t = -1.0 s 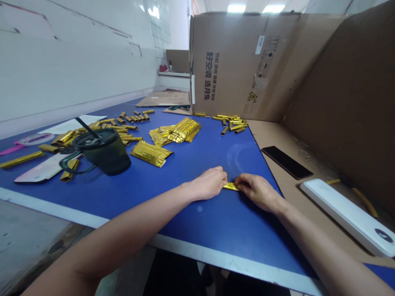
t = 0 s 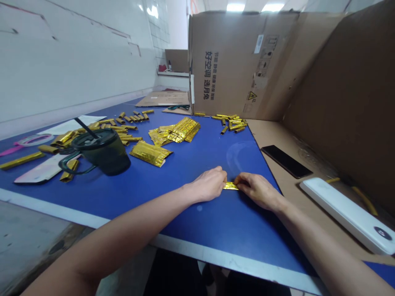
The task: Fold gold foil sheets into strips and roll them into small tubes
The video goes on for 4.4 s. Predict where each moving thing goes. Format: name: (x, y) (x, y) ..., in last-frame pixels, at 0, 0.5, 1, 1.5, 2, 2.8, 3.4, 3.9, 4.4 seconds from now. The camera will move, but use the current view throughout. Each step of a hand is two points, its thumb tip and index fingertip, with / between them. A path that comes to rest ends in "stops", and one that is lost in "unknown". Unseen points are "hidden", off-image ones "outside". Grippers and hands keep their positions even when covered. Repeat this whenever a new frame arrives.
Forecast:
left hand: (225, 183)/(225, 185) (231, 191)/(224, 190) (227, 190)/(224, 188) (234, 197)/(230, 190) (227, 190)/(226, 188) (237, 207)/(236, 196) (257, 256)/(243, 207) (260, 257)/(243, 205) (242, 236)/(233, 199)
right hand: (241, 185)/(236, 187) (243, 185)/(239, 185) (243, 185)/(238, 186) (244, 183)/(240, 183) (244, 183)/(242, 183) (239, 180)/(239, 167) (238, 180)/(238, 164) (232, 189)/(235, 167) (235, 178)/(236, 164)

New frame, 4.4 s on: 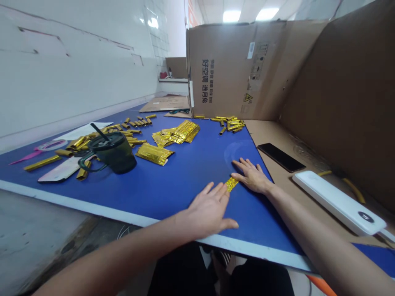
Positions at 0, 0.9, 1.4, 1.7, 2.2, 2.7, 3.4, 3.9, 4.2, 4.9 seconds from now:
small folded gold foil strip: (230, 185) (226, 177) (228, 177) (229, 178) (229, 178) (229, 178) (228, 177) (225, 166) (228, 158) (228, 162)
left hand: (237, 224)/(230, 193) (226, 206)/(222, 177) (223, 201)/(226, 176) (223, 195)/(225, 178) (224, 184)/(220, 181) (224, 178)/(222, 179) (224, 176)/(223, 177) (226, 164)/(224, 166) (240, 161)/(236, 164) (225, 147)/(227, 156)
right hand: (232, 174)/(233, 162) (232, 174)/(233, 163) (227, 179)/(230, 163) (235, 180)/(233, 168) (237, 182)/(235, 185) (239, 179)/(237, 182) (236, 179)/(237, 183) (233, 171)/(235, 183) (236, 165)/(237, 177) (235, 165)/(235, 178)

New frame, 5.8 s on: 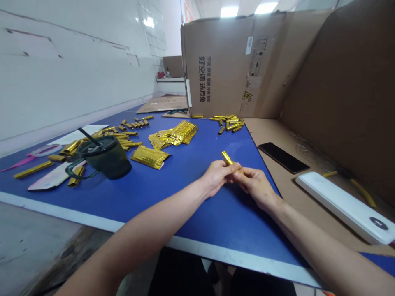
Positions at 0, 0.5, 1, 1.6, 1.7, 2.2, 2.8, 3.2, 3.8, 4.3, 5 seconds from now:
small folded gold foil strip: (230, 162) (229, 164) (231, 166) (230, 166) (231, 165) (231, 169) (232, 171) (234, 173) (232, 167) (236, 170) (231, 165)
left hand: (240, 162)/(238, 167) (237, 161)/(234, 169) (230, 157)/(230, 165) (229, 157)/(229, 163) (228, 156)/(228, 163) (229, 162)/(232, 162) (236, 163)/(232, 174) (237, 166)/(235, 176) (229, 158)/(229, 166) (239, 169)/(236, 175) (228, 156)/(224, 166)

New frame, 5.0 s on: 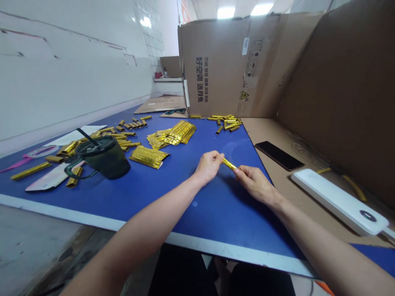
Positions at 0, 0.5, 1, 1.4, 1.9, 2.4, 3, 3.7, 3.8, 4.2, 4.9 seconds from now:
small folded gold foil strip: (228, 164) (225, 163) (237, 167) (234, 175) (240, 169) (247, 171) (239, 173) (240, 167) (238, 165) (231, 165) (229, 166)
left hand: (225, 154)/(222, 164) (238, 163)/(228, 173) (232, 166)/(226, 173) (239, 169)/(236, 180) (241, 169)/(236, 179) (244, 172)/(239, 183) (242, 172)/(239, 181) (239, 166)/(236, 176) (235, 162)/(233, 171) (231, 159)/(224, 166) (228, 157)/(225, 168)
right hand: (235, 170)/(240, 181) (234, 169)/(240, 182) (247, 158)/(251, 171) (243, 161)/(247, 175) (245, 160)/(250, 176) (251, 155)/(256, 171) (240, 166)/(245, 180) (245, 160)/(251, 174) (245, 160)/(249, 174) (240, 164)/(240, 179) (237, 167)/(239, 180)

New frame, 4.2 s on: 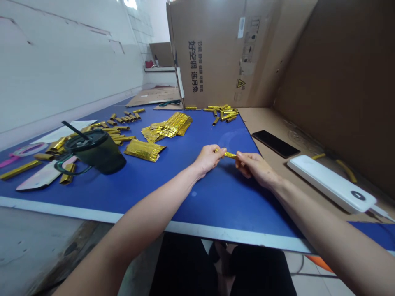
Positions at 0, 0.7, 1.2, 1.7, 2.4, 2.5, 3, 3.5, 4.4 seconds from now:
left hand: (228, 149)/(222, 156) (225, 147)/(222, 157) (226, 148)/(223, 159) (228, 150)/(225, 161) (227, 147)/(222, 159) (227, 148)/(223, 159) (228, 149)/(224, 159) (230, 148)/(225, 158) (233, 158)/(231, 161)

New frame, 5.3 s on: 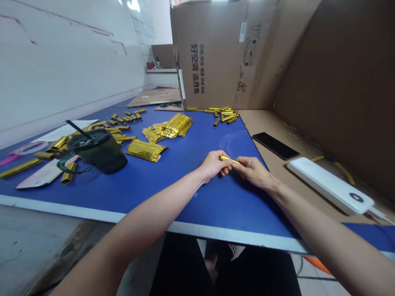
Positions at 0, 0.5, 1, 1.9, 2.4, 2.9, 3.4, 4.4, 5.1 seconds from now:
left hand: (233, 160)/(231, 161) (228, 153)/(231, 158) (225, 154)/(229, 152) (232, 158)/(232, 161) (223, 146)/(226, 153) (231, 158)/(230, 156) (227, 152)/(232, 151) (234, 162)/(233, 163) (227, 154)/(232, 155)
right hand: (232, 163)/(236, 171) (235, 159)/(239, 169) (237, 157)/(239, 162) (233, 161)/(238, 172) (236, 157)/(234, 166) (232, 162)/(236, 170) (235, 160)/(237, 169) (233, 163)/(238, 173) (237, 158)/(234, 162)

